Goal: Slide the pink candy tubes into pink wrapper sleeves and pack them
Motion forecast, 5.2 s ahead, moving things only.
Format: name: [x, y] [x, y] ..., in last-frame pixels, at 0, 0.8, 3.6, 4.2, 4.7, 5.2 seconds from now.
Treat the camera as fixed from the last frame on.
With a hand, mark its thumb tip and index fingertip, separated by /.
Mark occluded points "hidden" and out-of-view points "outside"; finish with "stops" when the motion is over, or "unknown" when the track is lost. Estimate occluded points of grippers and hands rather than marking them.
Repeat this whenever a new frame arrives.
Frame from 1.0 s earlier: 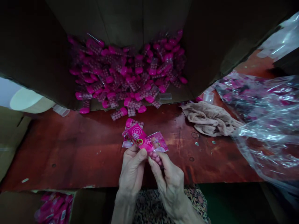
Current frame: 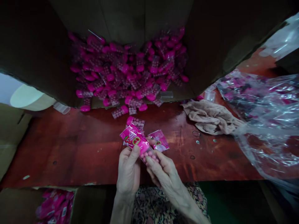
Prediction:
pink wrapper sleeve: [159, 141] [159, 141] hidden [158, 142] [154, 149] [143, 148]
beige cloth rag: [212, 118] [212, 118] hidden [202, 126] stops
left hand: [139, 143]/[146, 141] [144, 145]/[151, 147] [168, 128]/[170, 128] [145, 146]/[146, 145] [154, 144]/[152, 143] [139, 143]/[137, 142]
right hand: [147, 158]/[148, 166] [149, 155]/[146, 159] unknown

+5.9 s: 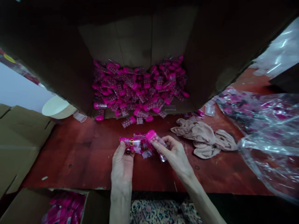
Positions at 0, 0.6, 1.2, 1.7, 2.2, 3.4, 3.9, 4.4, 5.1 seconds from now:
pink-capped candy tube: [156, 141] [164, 149] [163, 152] [167, 144] [166, 148] [161, 153] [163, 151] [164, 150] [165, 152]
pink wrapper sleeve: [131, 145] [141, 145] [148, 144] [152, 151] [146, 149] [146, 141] [149, 139] [153, 140] [157, 143]
left hand: [124, 140]/[124, 140] [135, 139]/[137, 140] [146, 144]/[144, 142] [151, 145]/[149, 145] [142, 142]/[142, 145] [154, 146]/[149, 140] [155, 145]/[155, 143] [159, 146]/[161, 146] [166, 151]/[166, 152]
right hand: [153, 140]/[159, 146] [163, 154]/[168, 158] [163, 156]/[168, 161] [165, 148]/[169, 151] [164, 152]/[167, 155] [159, 158]/[164, 163] [161, 155]/[164, 160] [163, 155]/[164, 159] [160, 163]/[168, 157]

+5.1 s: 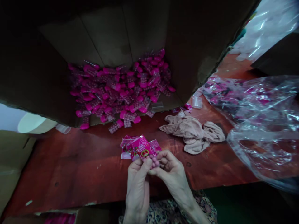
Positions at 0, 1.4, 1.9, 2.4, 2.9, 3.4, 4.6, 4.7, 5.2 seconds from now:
pink wrapper sleeve: [155, 146] [155, 146] [155, 146] [151, 150] [149, 152] [166, 141] [114, 149] [112, 149] [115, 146]
left hand: [151, 156]/[152, 157] [182, 137]/[185, 128] [141, 133]/[145, 134] [142, 157]/[145, 156] [151, 151]/[149, 150] [150, 147]/[145, 136] [113, 143]/[111, 145] [111, 143]/[108, 146] [113, 141]/[114, 142]
right hand: [147, 170]/[156, 162] [186, 136]/[182, 137] [165, 151]/[165, 148] [158, 151]/[155, 150] [155, 156]/[154, 157] [170, 147]/[168, 145] [129, 119]/[128, 115] [129, 118]/[127, 112] [138, 149]/[145, 145]

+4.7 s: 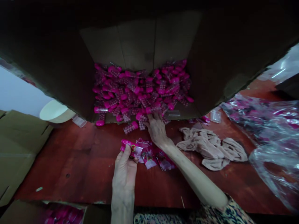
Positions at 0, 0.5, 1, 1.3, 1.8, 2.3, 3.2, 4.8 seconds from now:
pink-capped candy tube: hidden [160, 149] [161, 159] [163, 158] [165, 158] [167, 157] [172, 160] hidden
pink wrapper sleeve: [132, 149] [135, 146] [145, 146] [148, 144] [153, 142] [156, 143] [162, 148] hidden
left hand: [130, 143]/[127, 145] [132, 141]/[133, 143] [142, 142]/[142, 143] [153, 144]/[149, 142] [156, 146]/[153, 145] [159, 148]/[155, 146] [167, 156]/[163, 151] [137, 184]/[135, 177]
right hand: [146, 121]/[145, 115] [160, 154]/[165, 151] [161, 165]/[165, 163] [161, 165]/[166, 162] [163, 164]/[165, 160] [164, 164]/[167, 161] [166, 165]/[170, 161] [206, 146]/[201, 147]

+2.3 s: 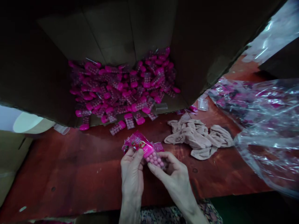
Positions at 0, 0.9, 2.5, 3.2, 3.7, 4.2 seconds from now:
pink wrapper sleeve: [140, 143] [147, 147] hidden hidden hidden hidden
left hand: [143, 148]/[141, 146] [153, 155]/[148, 150] [119, 192]/[118, 183] [188, 137]/[191, 141] [133, 157]/[135, 155] [155, 156]/[151, 151]
right hand: [150, 164]/[153, 160] [152, 165]/[157, 159] [193, 138]/[188, 139] [197, 133]/[191, 138] [156, 155]/[156, 156] [162, 158]/[156, 158]

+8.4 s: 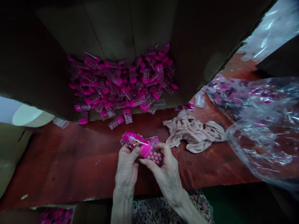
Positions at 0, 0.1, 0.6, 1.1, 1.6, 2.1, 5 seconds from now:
pink-capped candy tube: [152, 153] [152, 154] [151, 152] [156, 153] [153, 152] [144, 159] [66, 202]
pink wrapper sleeve: [134, 141] [135, 142] [135, 141] [141, 145] [146, 141] [137, 142] [56, 196]
left hand: [141, 145]/[137, 141] [142, 148]/[137, 142] [144, 148]/[139, 141] [151, 155]/[146, 145] [152, 148]/[152, 146] [142, 150]/[145, 150] [68, 201]/[66, 195]
right hand: [144, 157]/[152, 151] [145, 157]/[152, 151] [145, 156]/[147, 148] [149, 158]/[149, 148] [156, 158]/[153, 141] [148, 165]/[151, 139] [186, 133]/[187, 127]

